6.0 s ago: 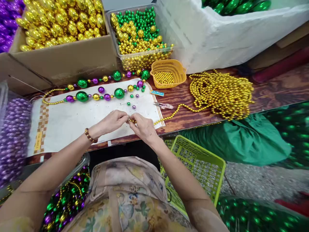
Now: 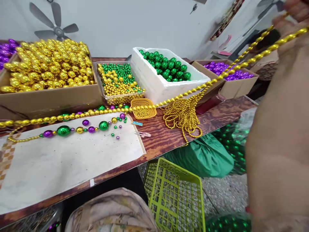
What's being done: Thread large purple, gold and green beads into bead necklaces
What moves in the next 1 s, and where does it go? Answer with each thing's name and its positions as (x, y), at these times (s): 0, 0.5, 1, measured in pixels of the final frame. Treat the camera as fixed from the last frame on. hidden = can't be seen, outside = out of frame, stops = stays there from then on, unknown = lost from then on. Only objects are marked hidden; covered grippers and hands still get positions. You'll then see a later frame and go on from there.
long string of small gold beads: hidden (132, 129) (110, 160)

